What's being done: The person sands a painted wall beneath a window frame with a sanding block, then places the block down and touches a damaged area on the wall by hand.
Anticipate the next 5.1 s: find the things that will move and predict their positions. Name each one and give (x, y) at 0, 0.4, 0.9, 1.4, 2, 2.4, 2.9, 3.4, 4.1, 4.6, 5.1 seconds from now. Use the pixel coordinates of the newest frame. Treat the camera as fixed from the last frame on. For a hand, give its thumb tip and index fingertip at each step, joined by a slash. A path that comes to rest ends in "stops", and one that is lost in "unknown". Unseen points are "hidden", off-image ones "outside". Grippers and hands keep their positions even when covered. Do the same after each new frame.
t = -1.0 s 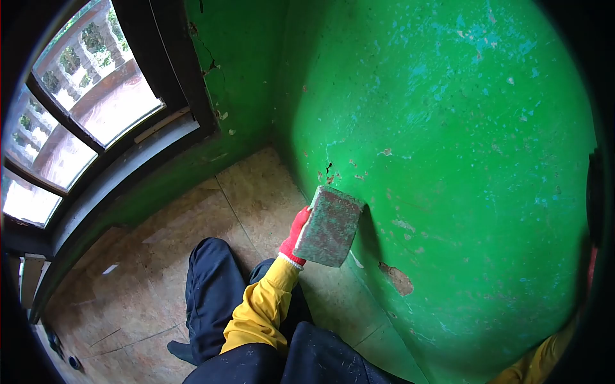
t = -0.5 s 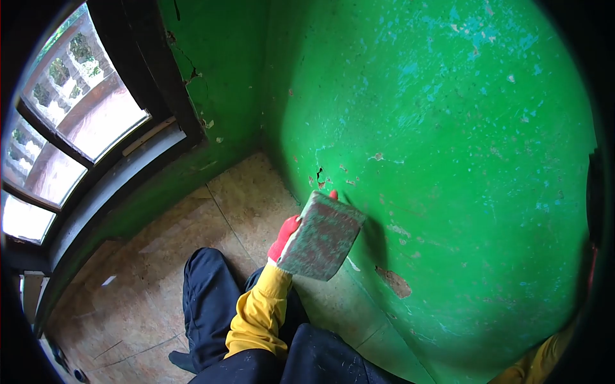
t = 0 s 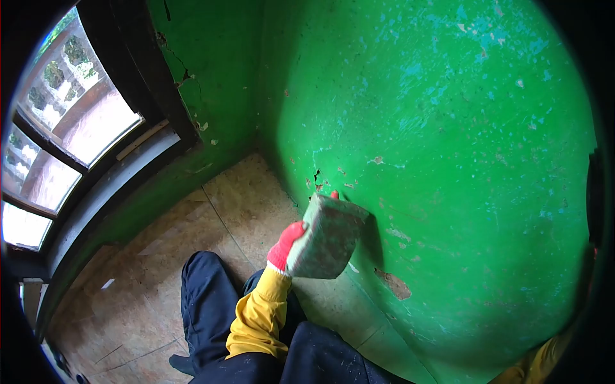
grey-green sanding block: (327, 237) (329, 261) (308, 275) stops
left hand: (304, 226)/(330, 201) (328, 281)/(325, 241) (344, 220)/(328, 192) (345, 212)/(319, 186) (336, 179)/(311, 159) (330, 168)/(303, 152) (320, 176)/(300, 162) (321, 185)/(302, 172) (322, 206)/(303, 185) (323, 193)/(313, 176) (319, 195)/(313, 181)

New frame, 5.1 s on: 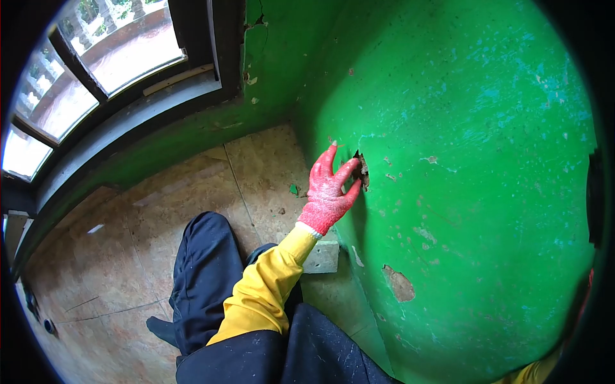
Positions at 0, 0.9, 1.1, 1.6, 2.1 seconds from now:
left hand: (354, 180)/(353, 165) (351, 203)/(350, 178) (357, 209)/(357, 182) (364, 221)/(358, 191) (365, 219)/(362, 187)

